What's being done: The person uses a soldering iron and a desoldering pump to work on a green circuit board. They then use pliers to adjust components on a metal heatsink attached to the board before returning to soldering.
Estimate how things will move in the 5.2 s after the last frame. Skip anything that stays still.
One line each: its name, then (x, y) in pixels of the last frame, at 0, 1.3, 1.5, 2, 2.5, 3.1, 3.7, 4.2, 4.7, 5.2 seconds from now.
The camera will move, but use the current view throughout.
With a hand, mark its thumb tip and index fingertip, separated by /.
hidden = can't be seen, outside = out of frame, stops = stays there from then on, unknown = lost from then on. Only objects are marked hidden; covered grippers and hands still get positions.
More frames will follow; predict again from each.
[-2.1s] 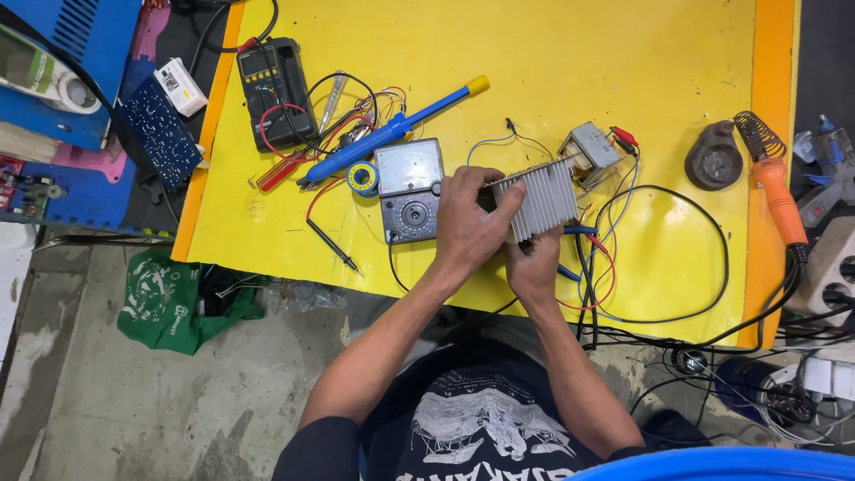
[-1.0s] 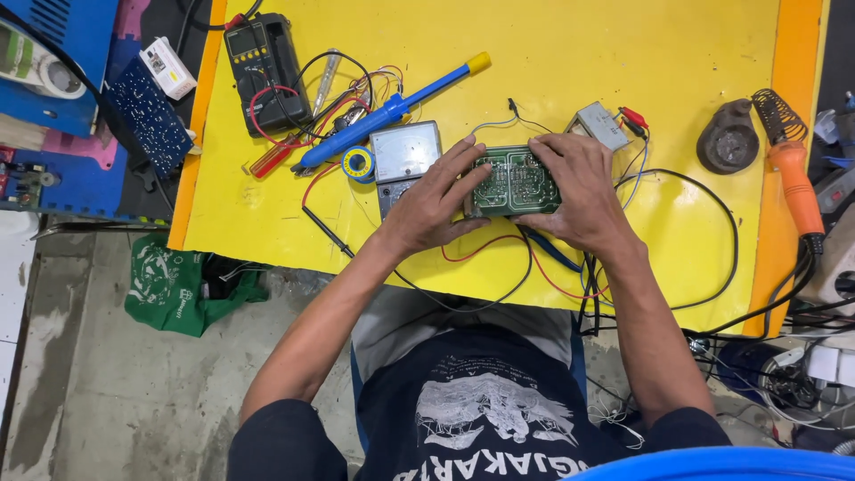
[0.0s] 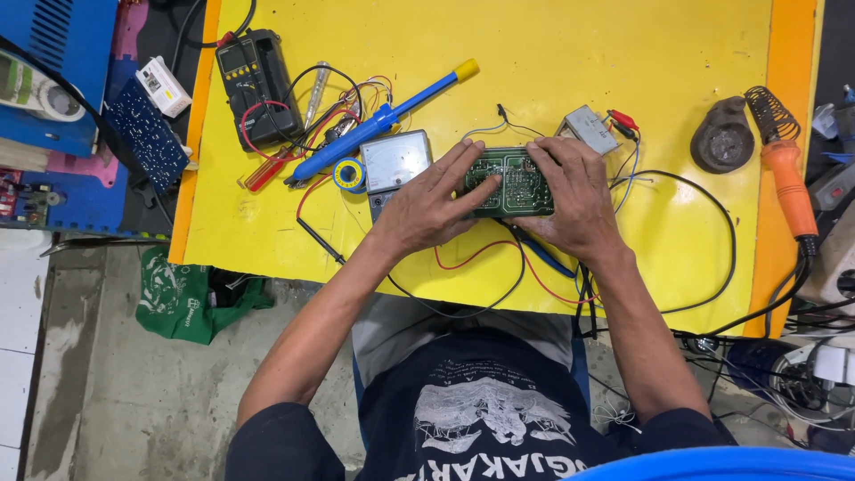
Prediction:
orange soldering iron: (787, 178) (787, 178) (787, 178) (786, 175) (800, 247) (531, 156) (544, 163) (556, 162) (562, 164) (553, 150)
blue desoldering pump with yellow cap: (381, 120) (381, 120) (381, 120) (381, 120) (381, 120) (377, 113) (339, 97) (463, 167) (470, 165) (413, 168)
left hand: (477, 215)/(503, 181) (475, 213)/(473, 139) (475, 217)/(469, 137) (482, 221)/(464, 146) (399, 156)/(382, 117) (387, 113)/(377, 119) (359, 108)/(348, 70) (493, 187)/(454, 156) (503, 188)/(459, 155) (437, 178)/(413, 158)
right hand: (504, 211)/(528, 145) (499, 214)/(519, 146) (503, 214)/(523, 146) (803, 192)/(810, 169) (830, 256)/(809, 244) (500, 214)/(517, 145) (510, 226)/(535, 158) (509, 216)/(548, 157) (510, 214)/(554, 157) (514, 201)/(548, 134)

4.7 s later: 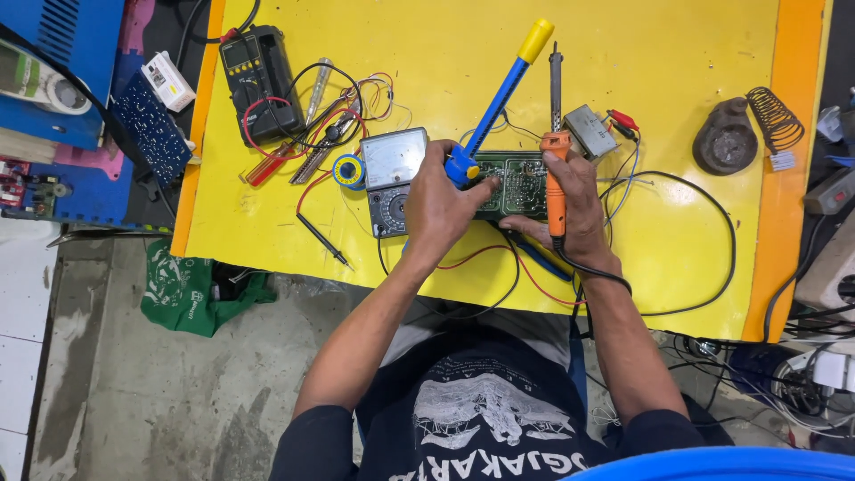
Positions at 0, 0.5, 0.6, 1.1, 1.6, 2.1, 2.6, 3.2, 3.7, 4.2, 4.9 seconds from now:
orange soldering iron: (556, 163) (545, 149) (549, 146) (548, 180) (638, 143) (583, 167) (582, 169) (585, 168) (582, 169) (567, 172) (610, 234)
blue desoldering pump with yellow cap: (465, 163) (408, 165) (405, 181) (461, 254) (434, 194) (363, 98) (365, 98) (371, 93) (379, 93) (411, 135) (442, 158)
left hand: (497, 187)/(455, 153) (431, 176)/(409, 155) (428, 196)/(406, 170) (470, 270)/(466, 243) (436, 222)/(439, 193) (346, 112)/(381, 69) (349, 108)/(382, 71) (360, 103)/(387, 68) (371, 102)/(399, 81) (440, 144)/(422, 133) (471, 171)/(466, 155)
right hand: (505, 213)/(549, 156) (508, 199)/(542, 133) (514, 195)/(547, 135) (577, 201)/(558, 161) (646, 139)/(651, 122) (585, 156)/(585, 161) (585, 155)/(584, 163) (586, 160)/(587, 160) (585, 159)/(586, 163) (539, 196)/(569, 158) (610, 239)/(625, 219)

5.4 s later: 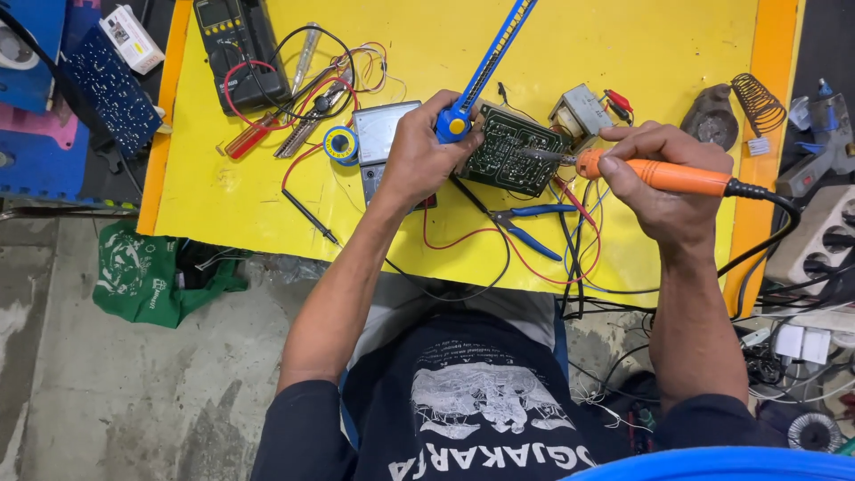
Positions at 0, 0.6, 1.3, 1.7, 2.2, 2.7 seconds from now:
orange soldering iron: (631, 170) (618, 157) (616, 158) (607, 151) (652, 162) (677, 152)
blue desoldering pump with yellow cap: (456, 120) (462, 122) (466, 122) (472, 125) (458, 116) (446, 105)
left hand: (482, 134)/(481, 116) (490, 136)/(488, 112) (495, 140)/(492, 115) (500, 141)/(497, 120) (486, 135)/(481, 114) (476, 123)/(470, 102)
right hand: (605, 158)/(616, 157) (585, 146)/(598, 146) (584, 149)/(598, 150) (564, 150)/(581, 151) (615, 149)/(626, 153) (654, 126)/(660, 125)

